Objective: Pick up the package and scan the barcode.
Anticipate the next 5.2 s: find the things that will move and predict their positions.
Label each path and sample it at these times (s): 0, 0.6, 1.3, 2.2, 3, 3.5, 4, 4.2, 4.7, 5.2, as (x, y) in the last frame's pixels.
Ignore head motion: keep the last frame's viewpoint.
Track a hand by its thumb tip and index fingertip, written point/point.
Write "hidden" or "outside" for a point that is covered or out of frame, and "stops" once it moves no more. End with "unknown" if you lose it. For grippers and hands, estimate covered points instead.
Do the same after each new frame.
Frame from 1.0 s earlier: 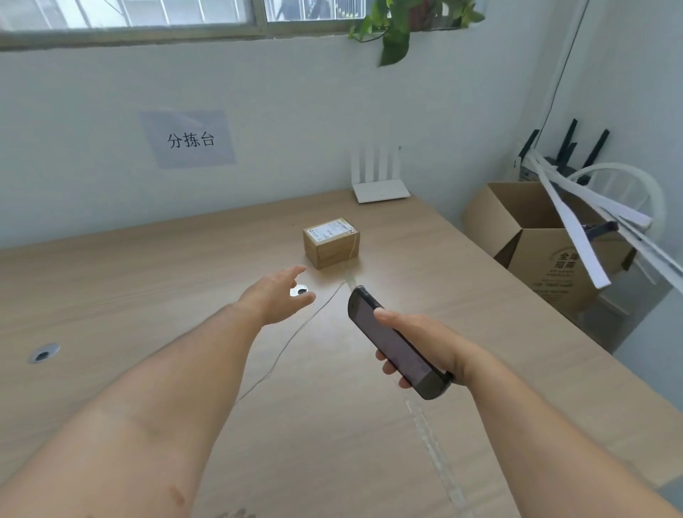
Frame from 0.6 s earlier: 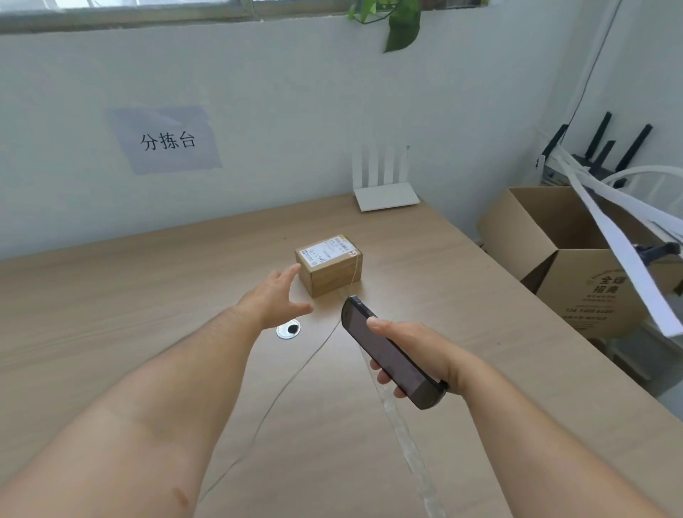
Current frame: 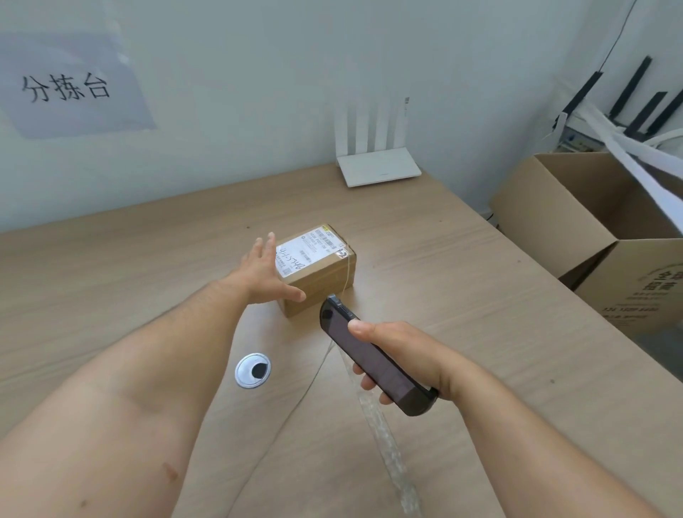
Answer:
small cardboard package with white label: (314, 267) (316, 277) (250, 423) outside outside outside hidden hidden hidden hidden
black handheld barcode scanner: (377, 356) (379, 381) outside outside outside hidden hidden hidden hidden hidden
left hand: (302, 296)/(268, 231) (302, 301)/(275, 233) (240, 505)/(206, 371) outside/(199, 493) outside outside unknown
right hand: (345, 323)/(348, 352) (351, 347)/(350, 373) (334, 501)/(330, 517) outside outside unknown

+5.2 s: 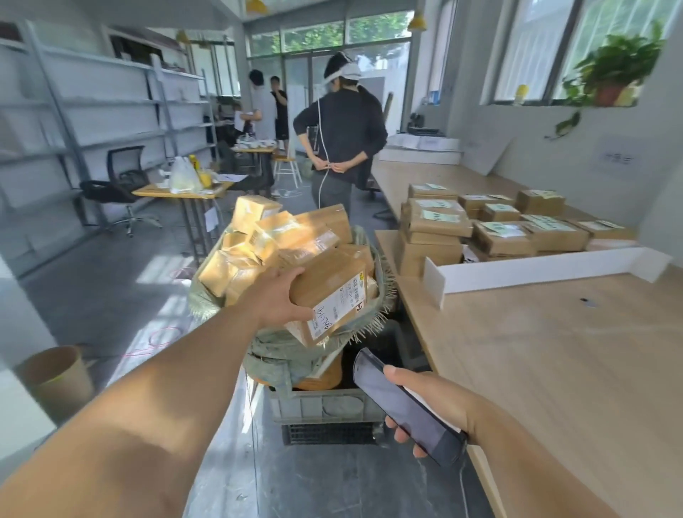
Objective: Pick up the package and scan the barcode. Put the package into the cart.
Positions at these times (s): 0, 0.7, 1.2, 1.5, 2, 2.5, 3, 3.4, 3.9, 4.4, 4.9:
small cardboard package with white label: (327, 295) (313, 206) (321, 179) (315, 193) hidden hidden hidden hidden hidden hidden hidden
black handheld barcode scanner: (408, 407) (397, 299) (381, 247) (376, 243) (378, 245) (399, 249) (516, 296) (658, 394) outside outside outside
left hand: (314, 313)/(304, 264) (312, 216)/(295, 186) (317, 194)/(312, 170) (321, 202)/(318, 185) (333, 195)/(330, 188) (368, 204)/(367, 194) (488, 250)/(490, 237) (619, 321)/(632, 284) outside outside outside
right hand: (382, 372)/(383, 409) (375, 278)/(381, 309) (364, 231)/(369, 256) (362, 222)/(362, 250) (365, 225)/(365, 250) (390, 226)/(389, 259) (508, 266)/(498, 295) (658, 351)/(627, 380) outside/(675, 487) outside outside

